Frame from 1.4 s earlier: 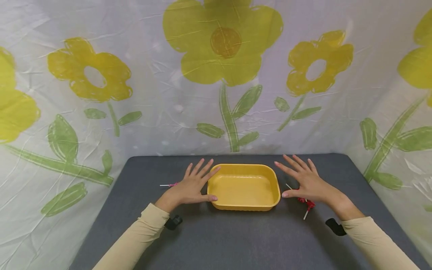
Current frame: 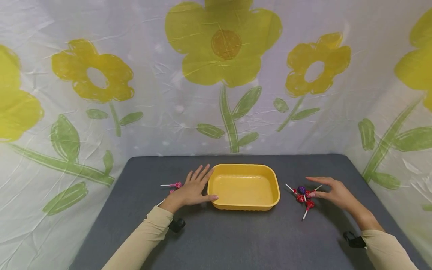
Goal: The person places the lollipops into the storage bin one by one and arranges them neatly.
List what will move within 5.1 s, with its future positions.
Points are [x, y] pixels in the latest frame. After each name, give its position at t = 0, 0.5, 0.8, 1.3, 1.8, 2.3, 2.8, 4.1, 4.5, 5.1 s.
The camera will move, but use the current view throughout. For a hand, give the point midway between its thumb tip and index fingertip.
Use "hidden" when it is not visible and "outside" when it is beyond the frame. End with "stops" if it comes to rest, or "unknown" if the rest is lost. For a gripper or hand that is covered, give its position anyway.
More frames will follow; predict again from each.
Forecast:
red lollipop with white stick: [311, 194] [311, 194] [310, 194] [310, 194] [310, 194] [311, 194] [314, 190] [294, 178] [286, 176] [274, 174]
right hand: [303, 186] [304, 192] [303, 193] [304, 194] [304, 193] [303, 193] [304, 187] [283, 173] [277, 172] [265, 169]

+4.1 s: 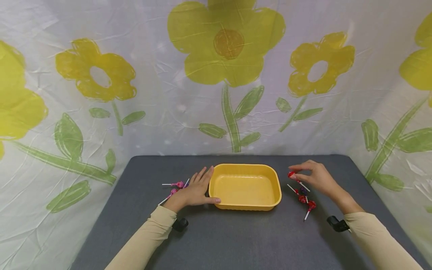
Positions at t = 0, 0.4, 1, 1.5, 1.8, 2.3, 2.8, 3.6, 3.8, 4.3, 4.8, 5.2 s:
red lollipop with white stick: [296, 178] [288, 176] [276, 174] [266, 173] [261, 171] [253, 169] [244, 168] [230, 173] [227, 173] [224, 177] [223, 177] [222, 179]
right hand: [285, 173] [279, 172] [267, 169] [258, 167] [253, 166] [246, 163] [237, 162] [224, 166] [223, 167] [220, 169] [219, 170] [218, 173]

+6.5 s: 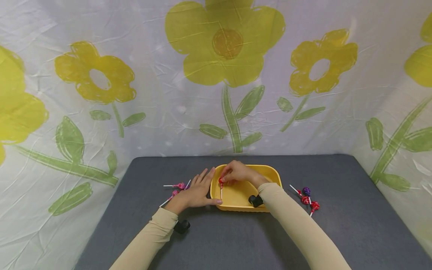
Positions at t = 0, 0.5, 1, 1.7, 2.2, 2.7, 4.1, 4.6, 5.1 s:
right hand: [217, 180] [217, 181] [217, 182] [216, 181] [216, 182] [215, 181] [221, 172] [237, 166] [261, 165]

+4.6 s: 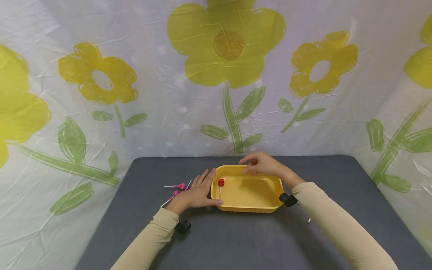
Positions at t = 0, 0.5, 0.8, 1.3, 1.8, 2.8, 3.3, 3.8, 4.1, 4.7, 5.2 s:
red lollipop with white stick: [314, 210] [314, 210] [314, 210] [314, 210] [314, 210] [313, 210] [313, 210] [314, 209] [314, 209] [314, 205] [313, 198]
right hand: [238, 167] [262, 165] [277, 169] [296, 177] [306, 186] [310, 202] [311, 204] [310, 203] [310, 203] [310, 199] [307, 191]

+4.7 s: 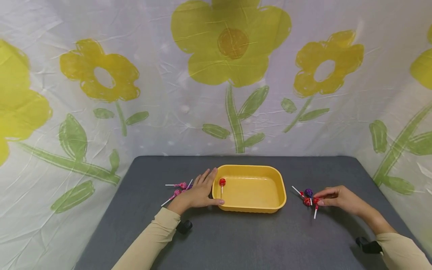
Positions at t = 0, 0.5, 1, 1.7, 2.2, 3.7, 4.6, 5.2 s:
red lollipop with white stick: [317, 206] [316, 199] [308, 191] [294, 184] [285, 179] [259, 173] [245, 171] [241, 171]
right hand: [312, 200] [309, 192] [303, 186] [288, 178] [278, 173] [253, 168] [240, 166] [235, 166]

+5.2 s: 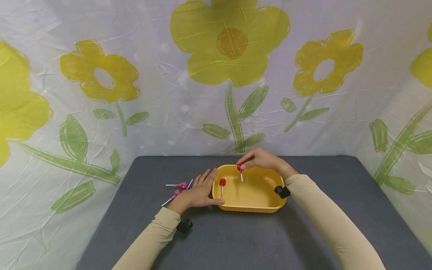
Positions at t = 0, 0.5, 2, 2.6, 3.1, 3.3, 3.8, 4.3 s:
red lollipop with white stick: [241, 171] [238, 172] [231, 181] [229, 183] stops
right hand: [235, 166] [232, 167] [225, 176] [225, 178] stops

